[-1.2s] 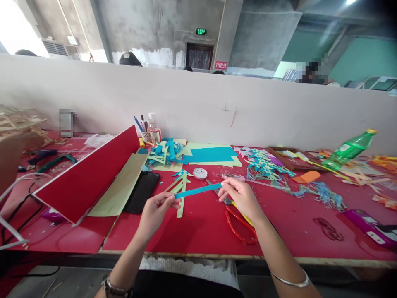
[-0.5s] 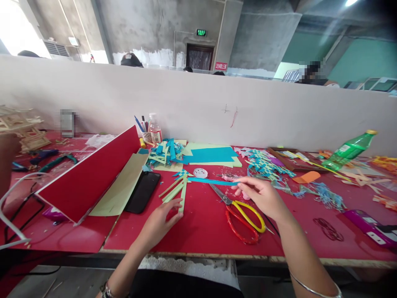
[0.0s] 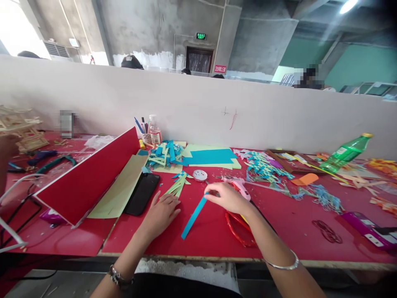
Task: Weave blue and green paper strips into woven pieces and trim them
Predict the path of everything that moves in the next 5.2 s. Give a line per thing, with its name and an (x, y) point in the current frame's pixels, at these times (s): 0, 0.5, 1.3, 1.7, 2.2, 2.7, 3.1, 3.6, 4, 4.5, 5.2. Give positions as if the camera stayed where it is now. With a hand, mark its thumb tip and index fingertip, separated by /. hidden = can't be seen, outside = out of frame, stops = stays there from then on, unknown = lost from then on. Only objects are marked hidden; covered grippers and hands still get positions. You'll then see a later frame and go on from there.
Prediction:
narrow blue paper strip: (194, 217) (181, 192) (168, 198) stops
wide blue paper sheet: (210, 157) (210, 157) (209, 155) (210, 139) (228, 202) (199, 227) (192, 232) (192, 234) (192, 234) (189, 230) (189, 227)
left hand: (180, 209)/(184, 203) (192, 224)/(194, 208) (188, 222)/(191, 206) (181, 215)/(190, 206) (167, 192)/(171, 189) (179, 239)/(187, 227) (164, 236)/(173, 231) (173, 240)/(179, 235) (175, 235)/(174, 237) (170, 229)/(165, 231) (166, 225)/(161, 227)
right hand: (206, 196)/(206, 199) (193, 170)/(191, 170) (205, 161)/(205, 156) (214, 138)/(212, 140) (219, 205)/(215, 209) (190, 238)/(186, 234) (245, 224)/(242, 217) (223, 238)/(218, 225) (198, 246)/(195, 240) (196, 230)/(199, 232) (195, 228)/(200, 231)

